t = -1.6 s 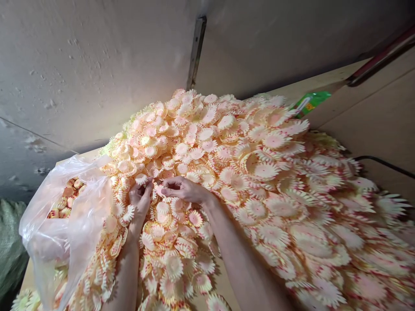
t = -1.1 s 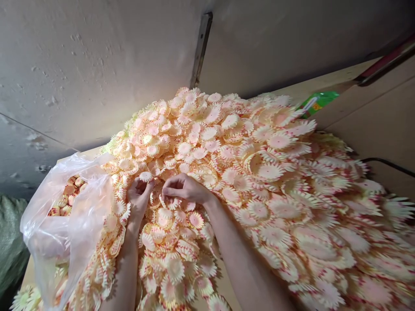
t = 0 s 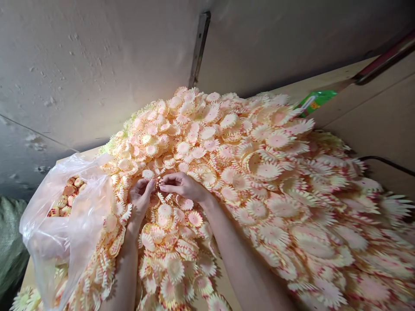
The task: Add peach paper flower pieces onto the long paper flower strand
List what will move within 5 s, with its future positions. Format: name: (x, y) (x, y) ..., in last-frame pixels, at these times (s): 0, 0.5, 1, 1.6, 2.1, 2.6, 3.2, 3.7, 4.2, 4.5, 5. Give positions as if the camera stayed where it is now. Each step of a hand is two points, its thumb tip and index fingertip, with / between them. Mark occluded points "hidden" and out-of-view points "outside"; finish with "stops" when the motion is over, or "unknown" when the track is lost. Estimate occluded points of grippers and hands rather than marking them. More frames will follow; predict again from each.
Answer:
small stack of peach paper flowers: (149, 175) (153, 177) (158, 179) (161, 179) (159, 181) (159, 183) (159, 183) (159, 183) stops
left hand: (156, 181)/(152, 184) (141, 176)/(145, 177) (155, 181)/(154, 181) (157, 183)/(160, 181) (159, 183)/(158, 182) stops
right hand: (160, 190)/(163, 191) (165, 206)/(168, 206) (160, 190)/(157, 187) (161, 190)/(157, 186) (161, 190)/(155, 186) (161, 189)/(156, 186) (161, 192)/(157, 188) (160, 192)/(157, 189) (161, 193)/(157, 189) (160, 193)/(157, 191) (160, 189)/(158, 189)

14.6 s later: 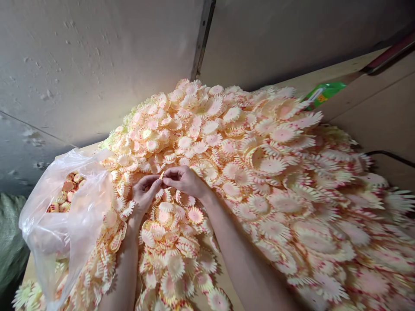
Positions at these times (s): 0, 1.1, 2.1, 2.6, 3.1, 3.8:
left hand: (162, 181)/(160, 178) (156, 177)/(158, 179) (160, 179)/(161, 181) (149, 175)/(152, 177) unknown
right hand: (163, 182)/(163, 184) (161, 182)/(162, 185) (159, 186)/(162, 185) (164, 180)/(167, 182) (181, 169)/(188, 174) (162, 188)/(160, 183)

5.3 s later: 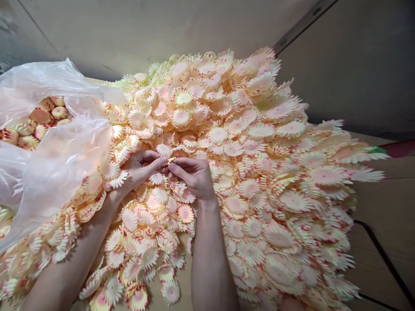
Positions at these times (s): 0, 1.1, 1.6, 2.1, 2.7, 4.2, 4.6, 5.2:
small stack of peach paper flowers: (171, 161) (170, 162) (168, 162) (161, 155) (168, 158) (167, 155) stops
left hand: (171, 160)/(167, 166) (172, 161)/(166, 168) (171, 164)/(168, 170) (155, 147)/(152, 156) (165, 158)/(165, 159) (166, 159)/(166, 159) (169, 163)/(167, 162) (168, 157)/(162, 161)
right hand: (169, 168)/(166, 165) (170, 167)/(168, 166) (167, 169)/(168, 168) (184, 167)/(181, 167) (164, 168)/(164, 163) (164, 165)/(163, 165) (167, 166)/(165, 167) (169, 167)/(169, 169)

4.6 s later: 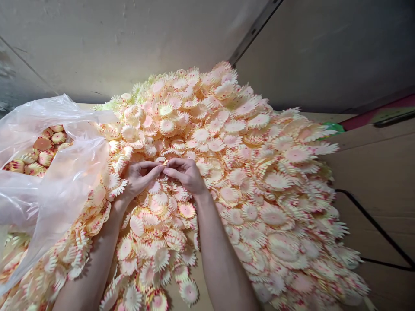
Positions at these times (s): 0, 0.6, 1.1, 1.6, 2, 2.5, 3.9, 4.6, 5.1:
small stack of peach paper flowers: (163, 162) (162, 160) (166, 161) (164, 154) (163, 152) (162, 159) (161, 162) (164, 160) (164, 159)
left hand: (165, 168)/(164, 167) (163, 162)/(159, 167) (155, 156)/(150, 155) (156, 158)/(156, 156) (163, 165)/(157, 153) (157, 163)/(155, 155) (160, 161)/(159, 161) (161, 162)/(160, 163) (163, 162)/(160, 164)
right hand: (163, 170)/(163, 172) (165, 171)/(166, 173) (170, 170)/(167, 170) (169, 162)/(175, 159) (160, 161)/(165, 156) (178, 140)/(183, 149) (163, 167)/(161, 166) stops

